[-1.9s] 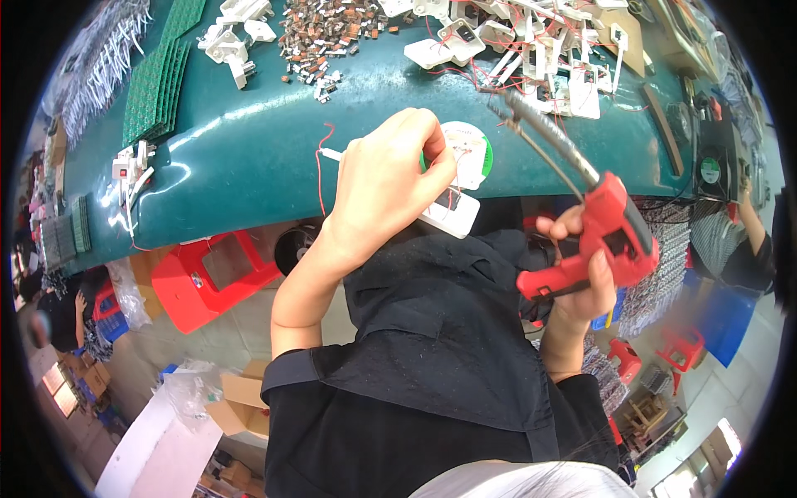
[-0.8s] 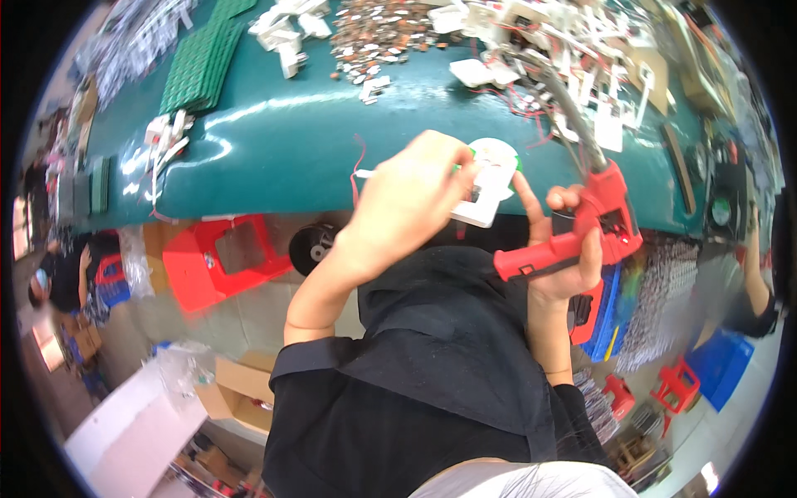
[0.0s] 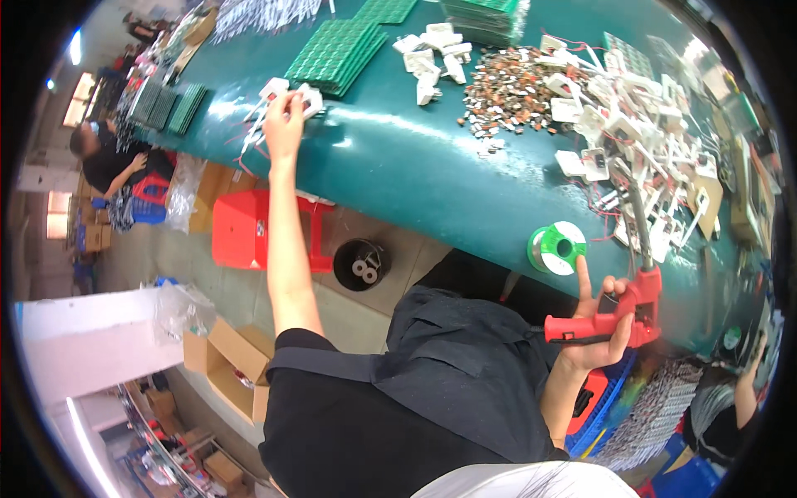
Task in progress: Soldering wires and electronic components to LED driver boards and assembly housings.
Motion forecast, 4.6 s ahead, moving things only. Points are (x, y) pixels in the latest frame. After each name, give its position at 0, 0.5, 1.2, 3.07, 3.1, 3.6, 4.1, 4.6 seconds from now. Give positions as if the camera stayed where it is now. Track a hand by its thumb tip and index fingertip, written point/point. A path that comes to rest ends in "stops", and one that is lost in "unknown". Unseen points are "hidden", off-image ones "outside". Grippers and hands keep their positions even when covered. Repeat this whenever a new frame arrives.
red soldering gun: (640, 303) (646, 321) (644, 307) (610, 273) (609, 270) (596, 262) (590, 270) (583, 278)
white switch housing with stem and red wires: hidden hidden (617, 263) (568, 249) stops
left hand: (298, 97)/(297, 93) (565, 174)/(562, 136) (583, 299)/(614, 263) (538, 239)/(549, 232) (537, 238)/(546, 231) (530, 253)/(536, 223) (525, 246)/(540, 238) (546, 241)/(553, 229)
right hand: (629, 319)/(638, 272) (641, 343)/(642, 298) (588, 293)/(676, 292) (568, 274)/(640, 248) (568, 272)/(639, 246) (564, 264)/(621, 236) (560, 268)/(622, 252) (559, 272)/(619, 266)

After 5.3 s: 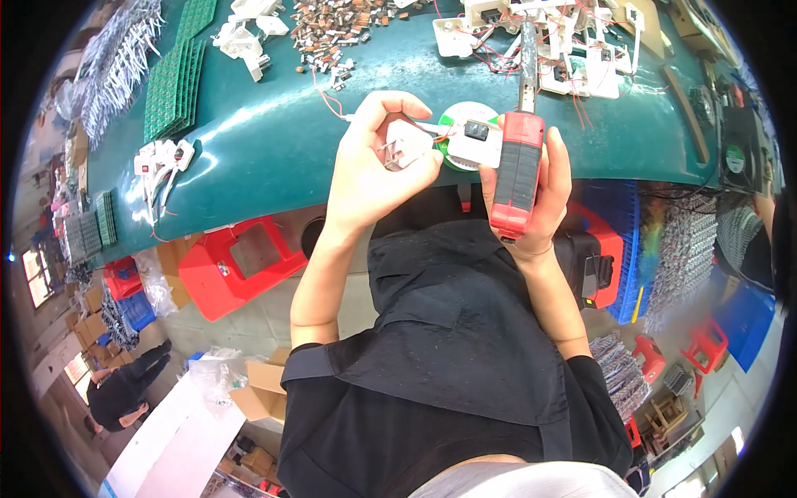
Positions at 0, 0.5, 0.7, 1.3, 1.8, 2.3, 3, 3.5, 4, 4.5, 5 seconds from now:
left hand: (442, 152)/(429, 119) (427, 160)/(428, 126) (403, 146)/(403, 109) (416, 195)/(441, 183) (451, 181)/(456, 166) (460, 172)/(451, 161) (433, 180)/(428, 156) (418, 164)/(411, 154) (422, 155)/(413, 152) (433, 145)/(439, 127) (367, 126)/(379, 102)

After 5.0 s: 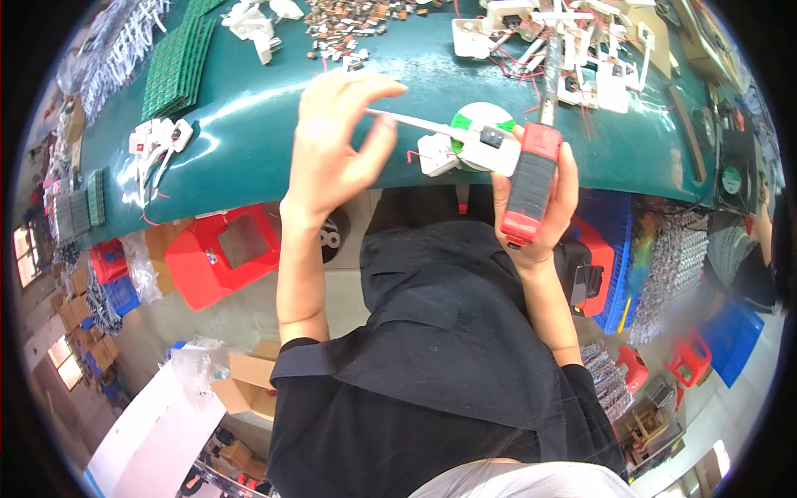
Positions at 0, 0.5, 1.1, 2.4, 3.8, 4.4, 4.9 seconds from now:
left hand: (381, 118)/(395, 94) (294, 103)/(298, 77) (332, 109)/(335, 97) (347, 111)/(345, 105) (477, 149)/(477, 132) (474, 138)/(472, 133) (473, 151)/(471, 131)

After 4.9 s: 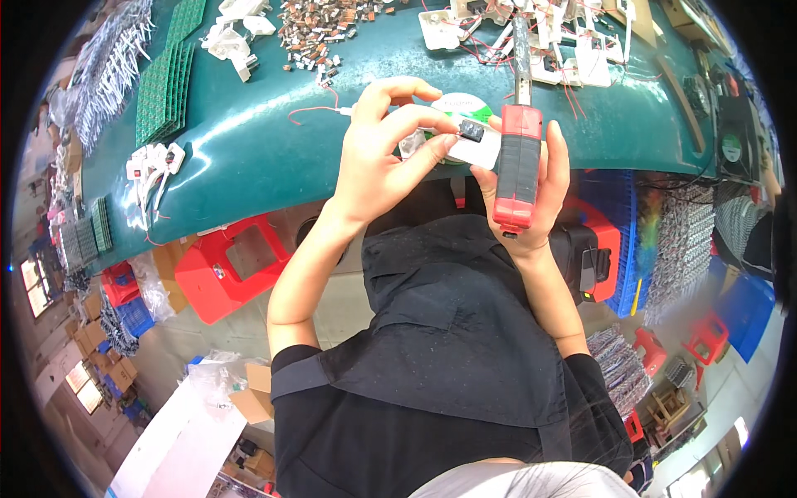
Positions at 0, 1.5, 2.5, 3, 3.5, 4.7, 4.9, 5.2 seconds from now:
red soldering gun: (518, 158) (610, 267) (589, 273) (593, 273) (614, 219) (585, 267) (575, 276) (572, 272)
white switch housing with stem and red wires: (473, 142) (494, 147) stops
left hand: (450, 142)/(445, 122) (467, 145)/(463, 146) stops
right hand: (473, 161)/(547, 124) (609, 307)/(616, 221) (565, 307)/(599, 233) (566, 317)/(606, 236) (585, 252)/(642, 175) (558, 307)/(607, 232) (547, 310)/(595, 239) (543, 304)/(583, 239)

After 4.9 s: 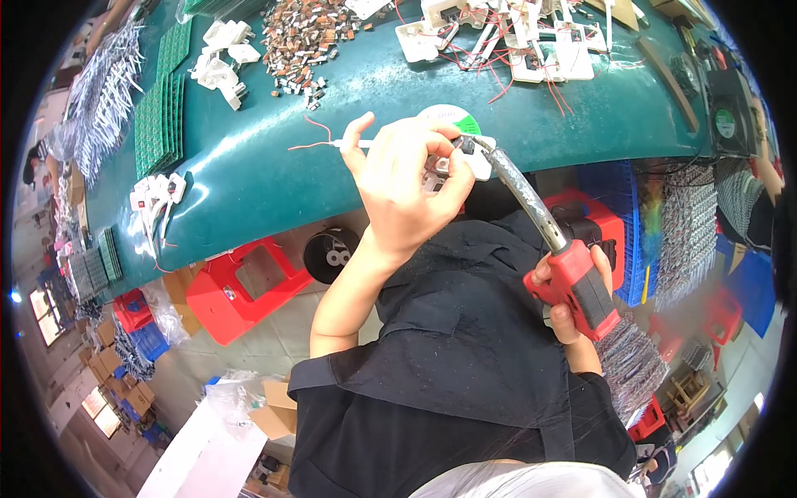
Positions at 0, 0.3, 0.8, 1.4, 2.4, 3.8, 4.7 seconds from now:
red soldering gun: (573, 274) (570, 270) (571, 268) (571, 269) (550, 175) (531, 164) (521, 164)
left hand: (451, 151)/(446, 158) (452, 151)/(448, 158) (452, 149)/(450, 155) (453, 149)/(452, 155) (450, 152)/(444, 159) (391, 157)/(386, 148) (443, 166)/(439, 159)
right hand: (548, 310)/(590, 235) (543, 304)/(579, 236) (545, 303)/(577, 238) (547, 303)/(581, 234) (487, 205)/(573, 138) (475, 182)/(550, 127) (462, 183)/(540, 125)

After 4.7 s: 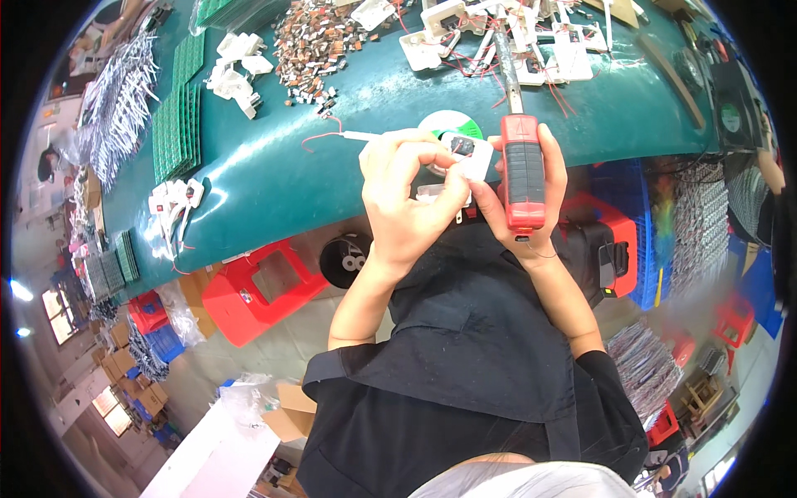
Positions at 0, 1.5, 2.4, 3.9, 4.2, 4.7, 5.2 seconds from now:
red soldering gun: (523, 164) (579, 260) (581, 263) (576, 259) (577, 259) (577, 256) (581, 254)
left hand: (448, 169)/(444, 162) (442, 158)/(439, 157) (446, 157)/(436, 160) stops
right hand: (467, 185)/(540, 126) (564, 305)/(592, 218) (562, 303)/(592, 220) (561, 294)/(587, 217) (560, 293)/(586, 215) (562, 290)/(583, 212) (567, 293)/(590, 209)

